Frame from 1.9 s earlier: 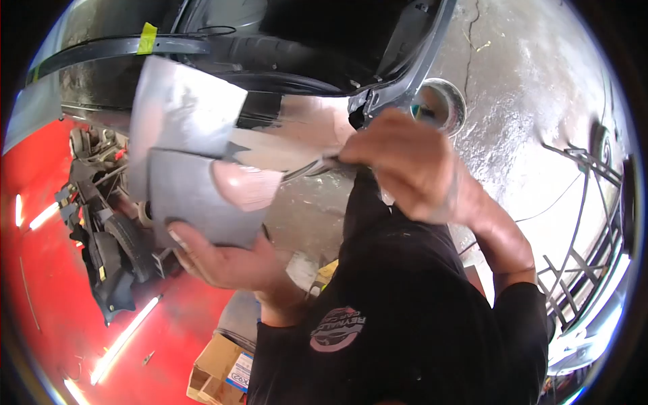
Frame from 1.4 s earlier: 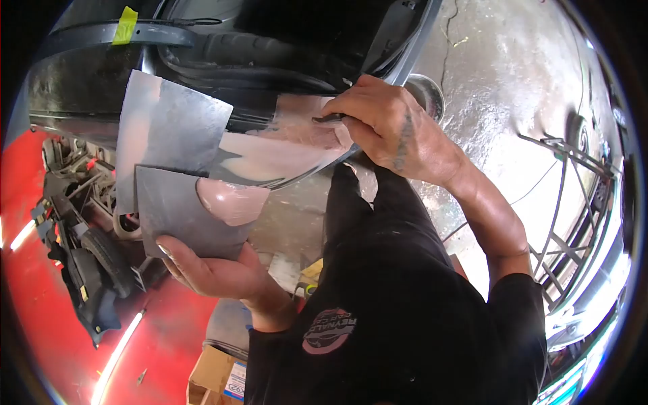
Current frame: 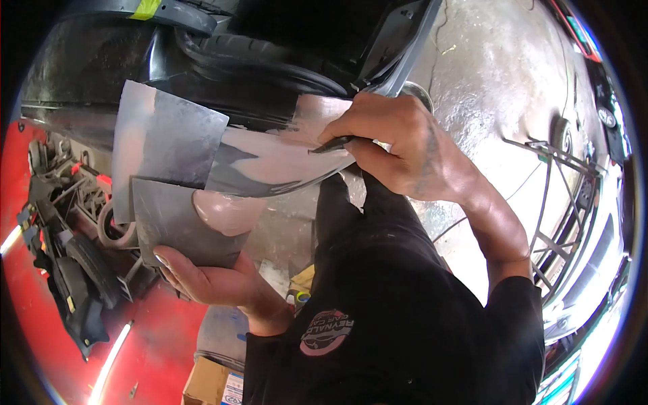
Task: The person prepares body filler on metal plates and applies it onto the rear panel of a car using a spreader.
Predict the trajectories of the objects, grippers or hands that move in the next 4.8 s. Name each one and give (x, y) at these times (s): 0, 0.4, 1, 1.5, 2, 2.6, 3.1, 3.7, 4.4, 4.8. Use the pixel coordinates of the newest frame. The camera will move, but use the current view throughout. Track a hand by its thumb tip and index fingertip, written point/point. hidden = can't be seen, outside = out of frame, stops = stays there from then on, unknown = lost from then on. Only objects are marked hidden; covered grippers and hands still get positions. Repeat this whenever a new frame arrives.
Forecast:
pair of metal plates with pink filler: (178, 181) (173, 183) (170, 181) (168, 182) (167, 178) (166, 177) (168, 177) (171, 173) (176, 169) (173, 167)
small black spreader: (332, 145) (312, 123) (315, 118) (306, 117) (319, 106) (338, 149) (343, 120) (380, 135) (342, 135) (379, 138)
left hand: (152, 253)/(144, 217) (148, 255)/(141, 219) (144, 250)/(139, 213) (143, 249)/(138, 213) (144, 244)/(138, 211) (143, 244)/(138, 211) (147, 243)/(129, 211) (150, 244)/(140, 206) (151, 243)/(142, 202) (148, 239)/(140, 200)
right hand: (364, 144)/(334, 133) (337, 120)/(311, 109) (345, 121)/(323, 111) (330, 119)/(304, 108) (352, 109)/(328, 96) (369, 140)/(335, 131) (372, 124)/(343, 108) (408, 141)/(380, 125) (366, 133)/(344, 124) (408, 144)/(387, 132)

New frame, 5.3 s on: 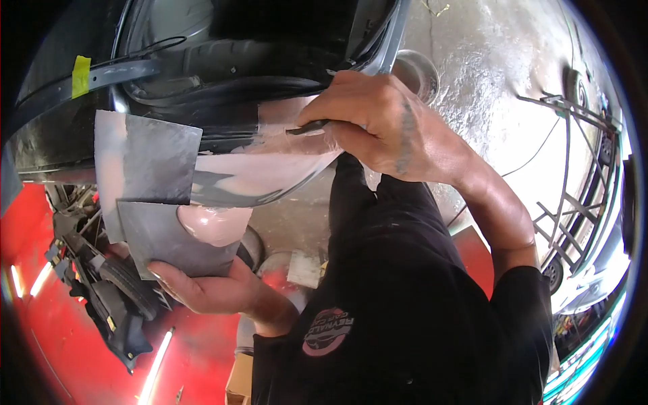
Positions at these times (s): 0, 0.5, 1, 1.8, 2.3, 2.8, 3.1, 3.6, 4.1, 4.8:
pair of metal plates with pink filler: (158, 199) (158, 208) (160, 207) (171, 187) (173, 178) (181, 163) (171, 172) (176, 168) (181, 164) (191, 161)
small black spreader: (309, 127) (344, 136) (316, 121) (366, 109) (357, 120) (393, 137) (359, 120) (351, 135) (366, 122) (358, 105)
left hand: (145, 269)/(135, 234) (150, 276)/(141, 239) (150, 277)/(139, 237) (160, 257)/(148, 217) (163, 254)/(145, 209) (173, 245)/(144, 196) (167, 257)/(138, 211) unknown
right hand: (341, 124)/(303, 113) (377, 131)/(340, 127) (343, 117)/(317, 109) (386, 114)/(366, 101) (375, 129)/(357, 115) (407, 140)/(393, 132) (379, 127)/(362, 115) (371, 138)/(353, 127) (387, 131)/(368, 116) (366, 111)/(358, 96)

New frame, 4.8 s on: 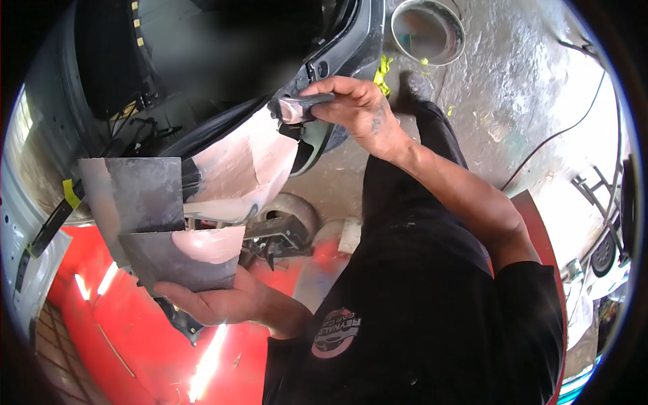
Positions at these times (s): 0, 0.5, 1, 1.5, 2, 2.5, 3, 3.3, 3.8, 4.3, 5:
pair of metal plates with pink filler: (148, 229) (155, 230) (188, 195) (220, 205) (186, 206) (182, 200) (178, 186) (167, 181) (156, 199) (156, 215) (153, 223)
small black spreader: (303, 107) (299, 107) (339, 224) (316, 245) (301, 114) (286, 122) (305, 134) (313, 119) (297, 109) (277, 108) (327, 125)
left hand: (152, 293)/(138, 256) (157, 296)/(143, 255) (157, 266)/(157, 205) (182, 271)/(185, 200) (177, 277)/(155, 225) (176, 261)/(152, 219) (177, 250)/(156, 203) (168, 247)/(147, 204) (162, 265)/(140, 224) (160, 271)/(135, 233) (157, 284)/(136, 247)
right hand: (317, 110)/(300, 97) (308, 117)/(299, 108) (375, 223)/(353, 212) (356, 245)/(334, 252) (321, 125)/(305, 106) (310, 130)/(286, 117) (324, 137)/(303, 130) (328, 124)/(306, 107) (314, 120)/(299, 101) (304, 132)/(285, 112) (346, 132)/(323, 122)

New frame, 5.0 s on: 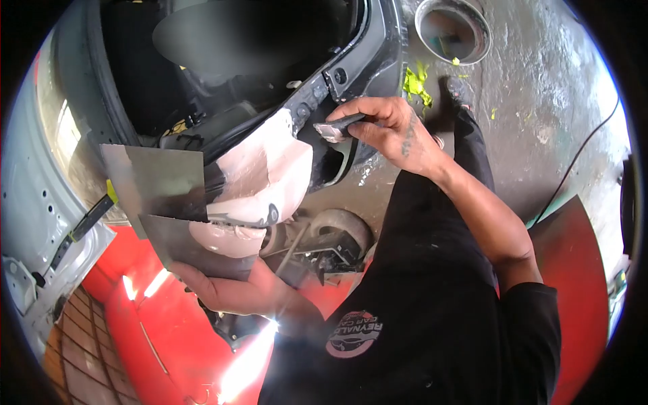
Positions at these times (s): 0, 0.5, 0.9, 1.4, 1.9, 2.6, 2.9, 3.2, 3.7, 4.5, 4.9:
pair of metal plates with pink filler: (176, 216) (199, 228) (229, 240) hidden hidden hidden hidden hidden hidden hidden hidden
small black spreader: (338, 127) (359, 193) (368, 333) hidden hidden hidden hidden hidden hidden hidden hidden
left hand: (171, 266)/(161, 236) (184, 284)/(183, 243) (202, 293)/(210, 241) unknown
right hand: (359, 132)/(334, 124) (383, 203)/(355, 191) (417, 344)/(366, 360) unknown

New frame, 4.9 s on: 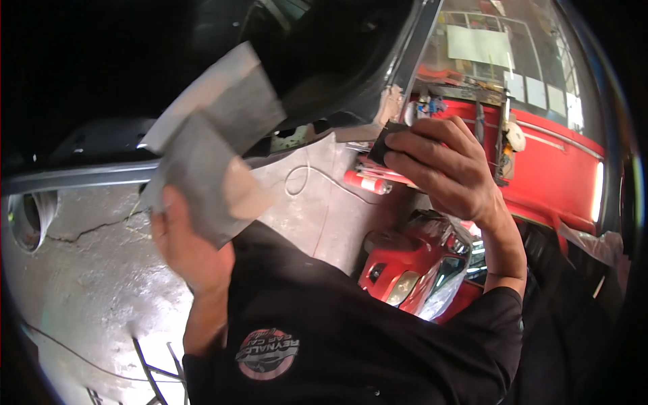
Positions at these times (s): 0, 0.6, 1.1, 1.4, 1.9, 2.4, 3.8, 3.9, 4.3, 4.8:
pair of metal plates with pink filler: (213, 142) (225, 135) (209, 138) (206, 143) (199, 159) (197, 156) (323, 152) (308, 155) (212, 208) (211, 234)
small black spreader: (386, 145) (363, 175) (388, 128) (374, 139) (346, 136) (380, 134) (376, 222) (368, 230) (414, 110) (392, 93)
left hand: (161, 195)/(172, 174) (184, 203)/(190, 162) (162, 196)/(172, 170) (160, 200)/(170, 173) (158, 210)/(169, 182) (153, 209)/(165, 186) (259, 176)/(271, 139) (243, 179)/(255, 143) (172, 212)/(188, 207) (187, 235)/(196, 240)
right hand: (412, 174)/(397, 154) (384, 219)/(369, 191) (407, 156)/(389, 137) (386, 179)/(370, 153) (349, 179)/(335, 152) (394, 173)/(377, 147) (385, 254)/(383, 246) (378, 255)/(368, 249) (426, 131)/(417, 107) (411, 102)/(392, 84)

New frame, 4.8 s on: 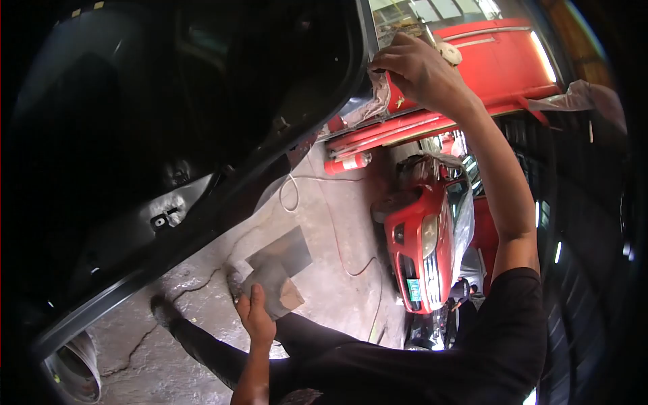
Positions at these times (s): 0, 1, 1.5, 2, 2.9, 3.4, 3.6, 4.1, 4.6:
pair of metal plates with pink filler: (275, 270) (275, 271) (277, 271) (273, 273) (267, 278) (264, 280) (263, 280) (265, 261) (331, 205)
small black spreader: (378, 69) (381, 69) (379, 66) (383, 86) (369, 117) (350, 127) (342, 129) (347, 197) (391, 245)
left hand: (254, 285)/(265, 284) (251, 287)/(256, 276) (254, 287)/(258, 278) (249, 289)/(254, 279) (245, 295)/(250, 281) (241, 297)/(246, 284) (240, 296)/(246, 284) (239, 286)/(243, 270) (299, 229)/(307, 210)
right hand: (394, 69)/(375, 61) (397, 67)/(379, 65) (397, 65)/(377, 62) (404, 92)/(384, 83) (380, 135)/(367, 113) (362, 145)/(347, 121) (351, 151)/(339, 130) (365, 204)/(353, 194) (402, 248)/(406, 246)

